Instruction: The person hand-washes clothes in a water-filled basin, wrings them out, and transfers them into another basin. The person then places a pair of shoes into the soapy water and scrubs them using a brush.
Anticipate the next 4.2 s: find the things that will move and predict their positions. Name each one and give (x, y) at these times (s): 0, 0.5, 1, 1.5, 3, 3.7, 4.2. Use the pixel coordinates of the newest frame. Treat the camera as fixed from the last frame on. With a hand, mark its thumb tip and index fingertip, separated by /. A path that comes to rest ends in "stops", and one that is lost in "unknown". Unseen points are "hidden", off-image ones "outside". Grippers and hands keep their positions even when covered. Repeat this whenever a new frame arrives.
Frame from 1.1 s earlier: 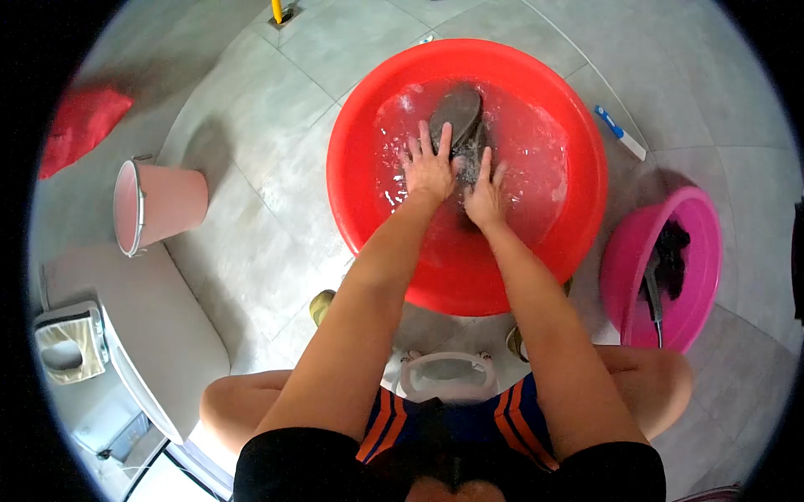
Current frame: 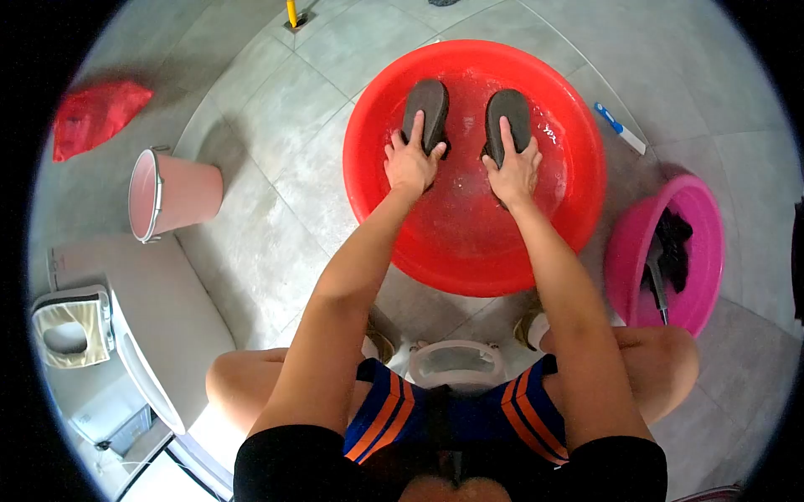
dark brown buckled clog: (425, 129) (437, 135) (439, 142) (403, 49) (324, 19) (453, 60) (374, 28)
dark brown buckled clog: (506, 138) (496, 143) (505, 155) (529, 80) (504, 85) (544, 116) (575, 61)
left hand: (444, 147)/(418, 114) (452, 166)/(432, 126) (452, 168)/(418, 126) (438, 74)/(361, 36) (220, 76)/(347, 6) (450, 89)/(438, 27) (326, 26)/(377, 29)
right hand: (489, 160)/(503, 120) (480, 159)/(493, 127) (493, 165)/(510, 124) (502, 101)/(552, 15) (497, 100)/(510, 34) (527, 87)/(564, 46) (621, 52)/(561, 33)

